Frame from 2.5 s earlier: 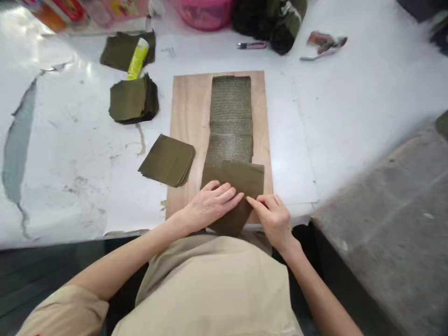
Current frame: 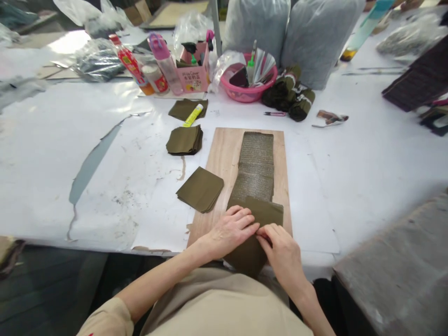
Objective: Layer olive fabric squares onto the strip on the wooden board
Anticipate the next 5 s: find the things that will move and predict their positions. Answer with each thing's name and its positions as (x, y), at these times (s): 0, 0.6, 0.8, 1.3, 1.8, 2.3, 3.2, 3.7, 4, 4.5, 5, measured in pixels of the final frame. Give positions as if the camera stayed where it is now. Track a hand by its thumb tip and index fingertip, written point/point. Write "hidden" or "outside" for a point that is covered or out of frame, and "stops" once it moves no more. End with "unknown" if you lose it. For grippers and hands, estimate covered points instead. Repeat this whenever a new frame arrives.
olive fabric square: (248, 250) (226, 218) (206, 190) (203, 189) (205, 188) (200, 188) stops
olive fabric square: (266, 214) (266, 214) (266, 214) (266, 214) (266, 214) (264, 223) (277, 215) (309, 239) (244, 234) (236, 240) (237, 240)
left hand: (251, 231)/(256, 226) (217, 201)/(219, 205) (191, 178)/(195, 181) (184, 180)/(187, 180) (197, 186)/(200, 183) (238, 215)/(242, 211) (236, 216)/(242, 211) (233, 214)/(239, 213) (235, 218)/(238, 218) (234, 222)/(235, 216) (233, 216)/(234, 217)
right hand: (258, 232)/(260, 239) (269, 223)/(268, 224) (269, 222)/(268, 221) (271, 210)/(273, 202) (271, 210)/(273, 214) (278, 206)/(281, 211) (294, 217)/(291, 218) (316, 238)/(314, 236) (236, 244)/(233, 247) (252, 224)/(252, 218) (250, 221)/(252, 222)

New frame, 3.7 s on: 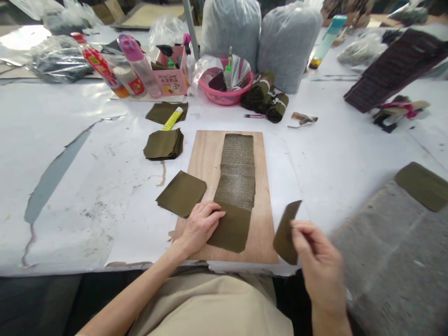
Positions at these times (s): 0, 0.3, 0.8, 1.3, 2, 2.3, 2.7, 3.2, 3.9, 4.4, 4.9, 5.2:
olive fabric square: (286, 232) (229, 235) (220, 242) (220, 242) (219, 241) (218, 241) (218, 241) (218, 241) (218, 241) (218, 241) (221, 242) (223, 242)
right hand: (292, 231)/(290, 229) (220, 246)/(218, 250) (236, 224)/(236, 218) (235, 221)/(236, 222) (234, 224)/(234, 221) (235, 225)/(230, 219) (236, 225)/(228, 217) (237, 225)/(228, 217) (237, 225)/(228, 217) (236, 226)/(227, 217) (236, 226)/(228, 217) (240, 227)/(233, 220)

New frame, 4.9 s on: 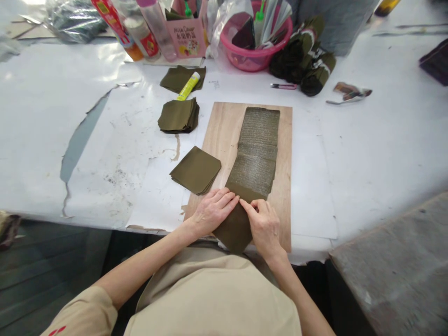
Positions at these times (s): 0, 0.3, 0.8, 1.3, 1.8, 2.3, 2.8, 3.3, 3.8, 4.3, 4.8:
left hand: (233, 207)/(238, 199) (232, 207)/(240, 200) (234, 209)/(243, 203) (237, 212)/(249, 206) (239, 212)/(251, 208) (242, 214)/(252, 210) (241, 215)/(254, 213) (244, 217)/(256, 215) (243, 218)/(257, 216) (242, 217)/(257, 215) (236, 210)/(245, 204)
right hand: (250, 210)/(242, 200) (254, 212)/(246, 204) (257, 217)/(252, 208) (260, 219)/(253, 208) (263, 222)/(256, 212) (264, 223)/(257, 213) (265, 225)/(260, 218) (266, 226)/(259, 217) (268, 229)/(260, 218) (273, 230)/(264, 218) (270, 231)/(260, 218)

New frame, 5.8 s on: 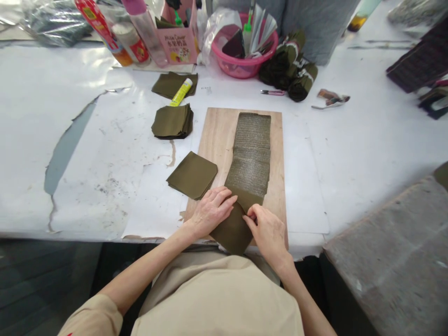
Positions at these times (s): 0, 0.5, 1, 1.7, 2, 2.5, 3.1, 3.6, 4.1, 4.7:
olive fabric square: (232, 227) (231, 223) (195, 175) stops
olive fabric square: (248, 199) (248, 199) (248, 199) (248, 199) (248, 199) (237, 214) (239, 226) (236, 229) stops
left hand: (231, 206)/(236, 198) (231, 206)/(229, 208) (182, 164)/(186, 161) (183, 167)/(185, 163) (184, 168)/(184, 162) (235, 198)/(245, 192) (236, 205)/(235, 204) (234, 205)/(234, 199) (231, 200)/(232, 199) (227, 204)/(229, 204)
right hand: (246, 215)/(250, 219) (255, 211)/(253, 211) (253, 210)/(251, 209) (255, 206)/(252, 206) (252, 198)/(252, 194) (252, 202)/(247, 201) (257, 213)/(257, 218) (246, 210)/(249, 208) (247, 211)/(244, 208) (250, 212)/(241, 204)

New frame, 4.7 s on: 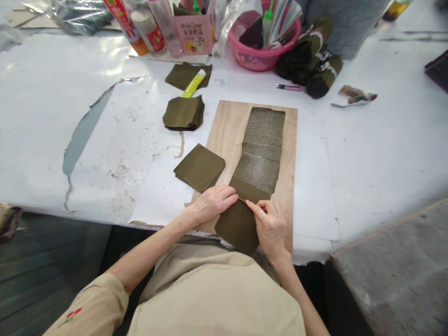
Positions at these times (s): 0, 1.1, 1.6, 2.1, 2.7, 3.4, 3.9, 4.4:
left hand: (233, 200)/(235, 200) (233, 201)/(236, 200) (233, 202)/(237, 201) (234, 203)/(240, 203) (228, 201)/(234, 197) (236, 212)/(246, 205) (239, 213)/(247, 206) (243, 216)/(254, 211)
right hand: (256, 210)/(247, 201) (255, 212)/(245, 201) (255, 212)/(245, 203) (256, 217)/(248, 207) (257, 218)/(248, 207) (259, 219)/(252, 211) (262, 221)/(257, 212) (263, 224)/(256, 213)

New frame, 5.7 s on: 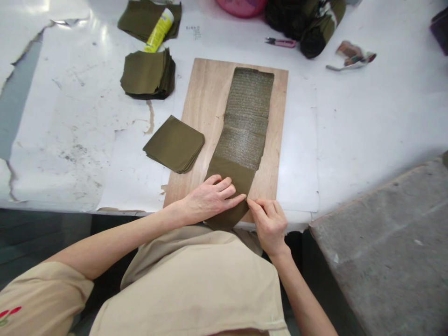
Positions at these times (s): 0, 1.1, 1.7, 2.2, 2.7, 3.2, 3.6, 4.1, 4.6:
olive fabric square: (226, 206) (225, 207) (221, 203) (221, 211) (190, 153) (180, 145) (180, 144) (171, 143) (171, 143)
olive fabric square: (237, 175) (237, 175) (237, 175) (237, 175) (237, 175) (237, 175) (237, 175) (222, 189) (224, 191)
left hand: (229, 198)/(243, 196) (230, 200)/(246, 198) (214, 183)/(216, 180) (230, 194)/(233, 190) (170, 138)/(176, 142) (158, 134)/(160, 128) (162, 135)/(167, 131) (221, 169)/(230, 160) (222, 176)/(224, 178)
right hand: (255, 208)/(247, 200) (263, 212)/(254, 203) (249, 203)/(246, 194) (235, 199)/(242, 205) (240, 192)/(239, 187) (241, 190)/(237, 188) (244, 171)/(243, 166) (241, 179)/(236, 179) (243, 185)/(246, 189)

